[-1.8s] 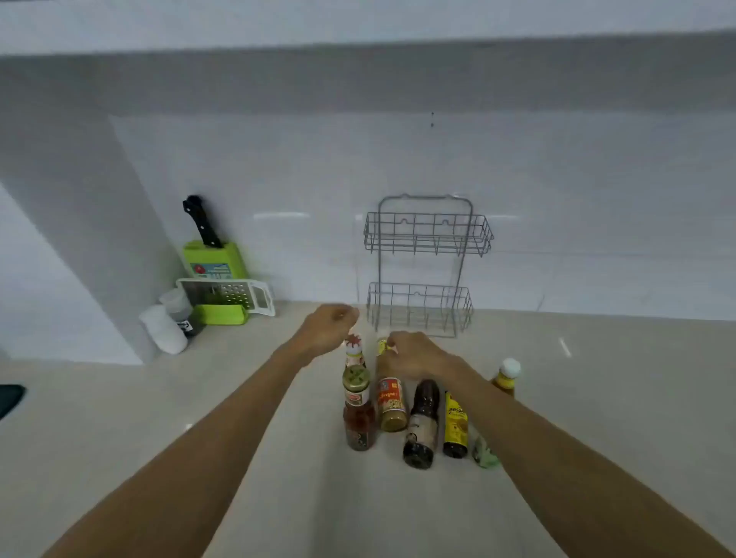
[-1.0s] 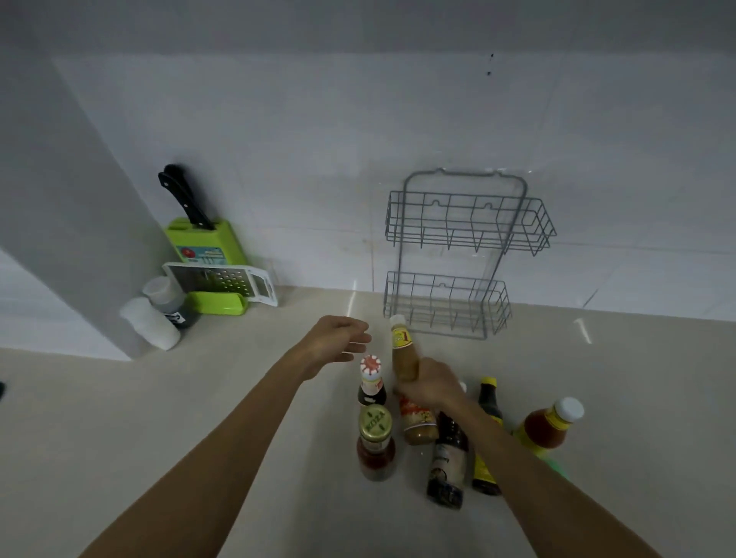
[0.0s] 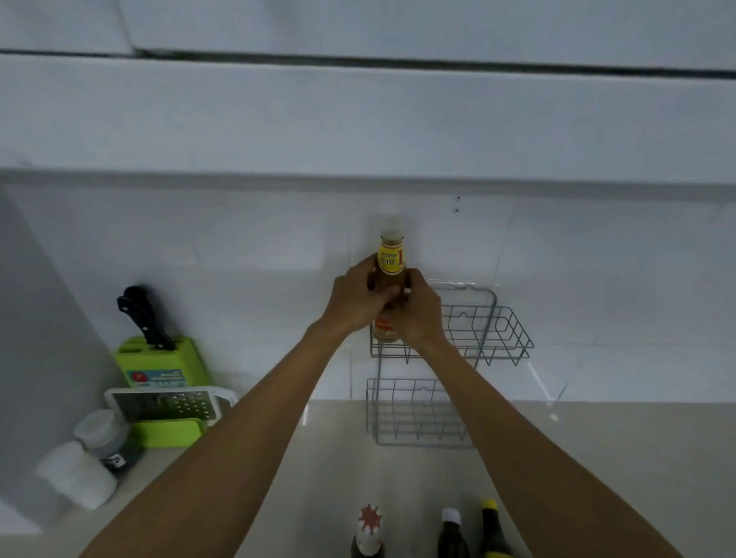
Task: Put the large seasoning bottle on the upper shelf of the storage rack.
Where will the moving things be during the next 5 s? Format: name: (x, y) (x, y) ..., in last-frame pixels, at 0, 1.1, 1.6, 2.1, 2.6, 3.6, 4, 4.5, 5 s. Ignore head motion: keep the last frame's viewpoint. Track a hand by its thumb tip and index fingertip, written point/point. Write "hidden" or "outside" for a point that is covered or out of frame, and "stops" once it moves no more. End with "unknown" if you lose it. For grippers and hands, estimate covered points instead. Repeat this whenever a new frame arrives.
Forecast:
large dark sauce bottle with white cap: (452, 541) outside (472, 446) (441, 286) (424, 291) stops
Maggi bottle with yellow cap and label: (493, 535) (493, 535) (493, 535) (493, 535) (493, 535) (479, 553) (471, 379) (461, 285) (452, 292)
left hand: (405, 288)/(391, 255) (456, 478)/(451, 459) (476, 508)/(465, 478) (437, 335)/(426, 318) (396, 334)/(409, 344) (465, 512)/(466, 488) (475, 425)/(467, 403) (431, 338)/(438, 327) (434, 337)/(440, 323)
right hand: (379, 302)/(393, 280) outside/(455, 532) (467, 436)/(487, 398) (431, 307)/(449, 282) (415, 313)/(435, 290) (467, 553)/(477, 527) (460, 393)/(478, 363) (451, 297)/(466, 298) (450, 323)/(463, 310)

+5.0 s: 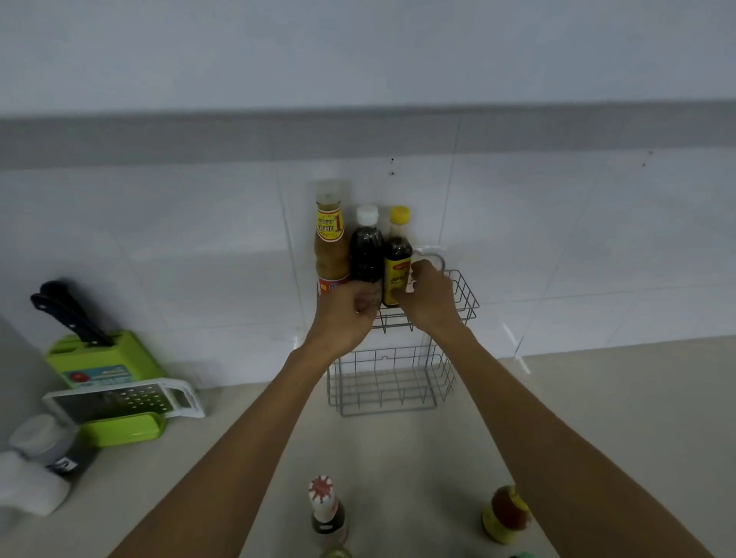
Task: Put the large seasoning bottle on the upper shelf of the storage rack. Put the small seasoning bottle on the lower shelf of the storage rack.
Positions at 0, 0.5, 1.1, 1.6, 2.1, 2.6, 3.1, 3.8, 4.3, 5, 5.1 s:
red sauce bottle with gold cap: outside outside outside outside outside outside (315, 427) (341, 375) (340, 357) stops
left hand: (376, 305)/(382, 290) (313, 473)/(319, 450) outside outside outside outside (358, 476)/(326, 398) (305, 440)/(315, 399) (304, 390)/(315, 364) (295, 415)/(310, 382) (288, 446)/(309, 405)
right hand: (395, 290)/(408, 276) (345, 477)/(351, 465) outside outside outside/(294, 536) (229, 518)/(293, 503) (257, 401)/(311, 361) (327, 388)/(335, 365) (326, 351)/(345, 342) (345, 380)/(353, 364) (343, 392)/(342, 384)

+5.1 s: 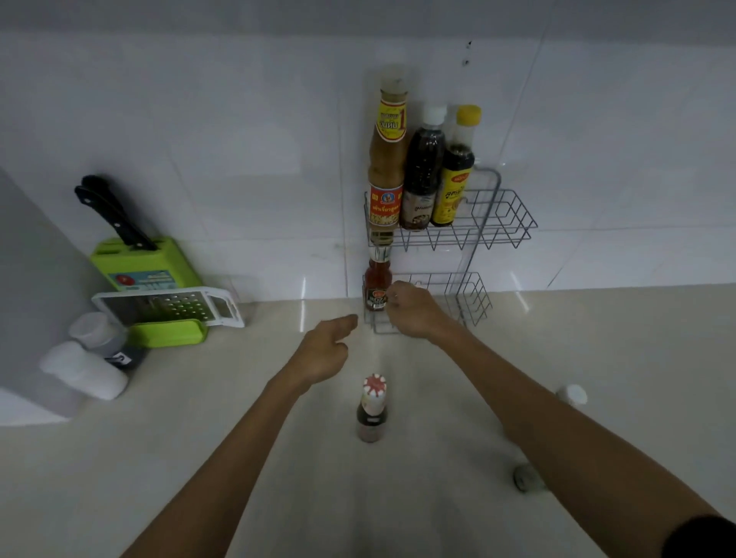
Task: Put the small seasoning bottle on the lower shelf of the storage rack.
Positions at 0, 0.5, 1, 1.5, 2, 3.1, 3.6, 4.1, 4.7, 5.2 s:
small dark bottle with red-and-white cap: (371, 408) (372, 419) (395, 385) (386, 485) (384, 487) (426, 315) (412, 283) (404, 273) (409, 277) (409, 277)
left hand: (336, 351)/(353, 317) (400, 430)/(389, 412) (402, 405)/(400, 378) (424, 520)/(423, 489) (425, 517)/(426, 489) (433, 360)/(414, 316) (387, 314)/(383, 287) (388, 302)/(388, 298) (440, 345)/(434, 325) (538, 450)/(534, 424)
right hand: (390, 305)/(386, 299) (368, 400)/(379, 385) (417, 330)/(442, 339) (427, 354)/(462, 376) (393, 338)/(444, 371) (410, 311)/(421, 287) (411, 291)/(417, 284) (403, 272)/(409, 262) (443, 323)/(451, 312) (578, 408)/(575, 408)

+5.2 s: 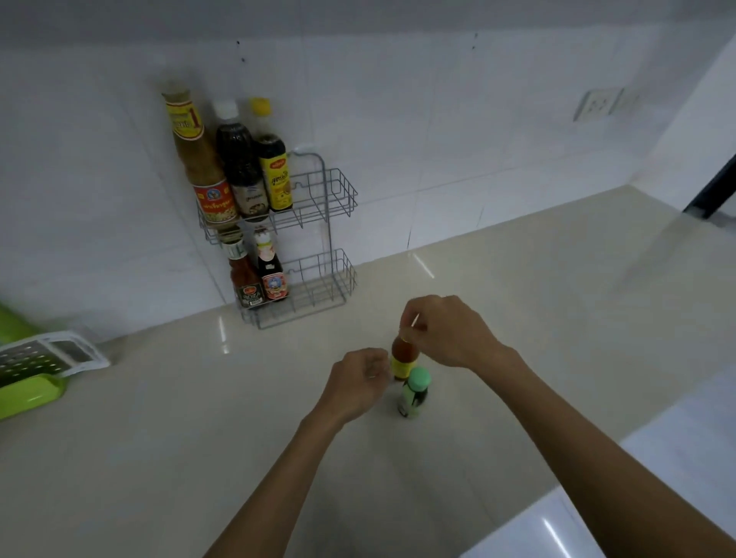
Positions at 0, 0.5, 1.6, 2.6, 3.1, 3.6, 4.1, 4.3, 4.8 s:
small green bottle with green cap: (414, 392) (403, 395) (340, 312) (325, 293) (318, 295) (308, 273) (297, 259) (295, 268) (294, 268)
left hand: (390, 373)/(389, 355) (434, 405)/(415, 389) (371, 330)/(361, 320) (338, 302)/(312, 276) (344, 310)/(337, 299) (330, 305)/(315, 285) (288, 300)/(281, 278) (282, 298)/(281, 278) (281, 297)/(278, 279)
right hand: (403, 327)/(404, 328) (396, 361)/(403, 355) (319, 272)/(337, 271) (309, 242)/(331, 249) (298, 244)/(305, 251) (284, 263)/(307, 262) (287, 262)/(298, 253) (284, 271)/(296, 259) (291, 286)/(305, 263)

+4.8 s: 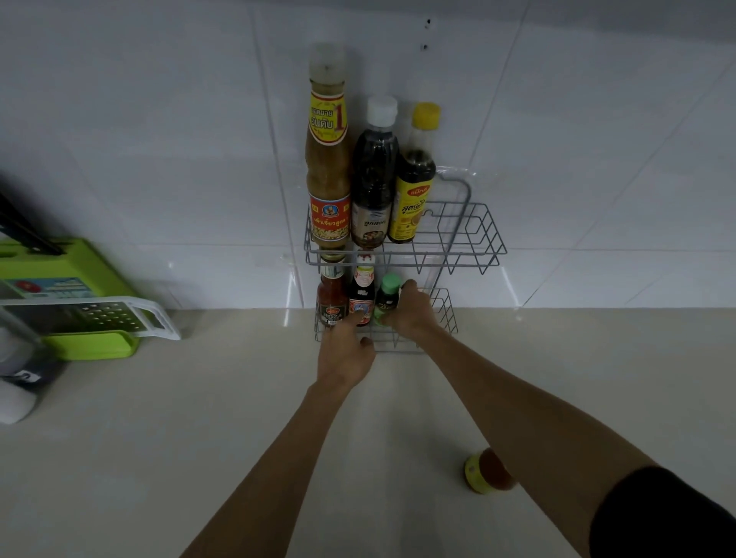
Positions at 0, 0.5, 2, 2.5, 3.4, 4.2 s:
small chili sauce bottle with yellow label and white cap: (491, 469) (491, 469) (448, 451) (451, 437) (424, 306) (413, 298)
left hand: (365, 340)/(367, 314) (442, 447)/(441, 406) (496, 519)/(476, 464) (505, 495)/(475, 446) (381, 344)/(387, 317) (381, 344)/(393, 327)
right hand: (377, 320)/(401, 296) (490, 458)/(495, 433) (525, 410)/(535, 413) (486, 376)/(538, 422) (426, 308)/(433, 295) (424, 308)/(442, 290)

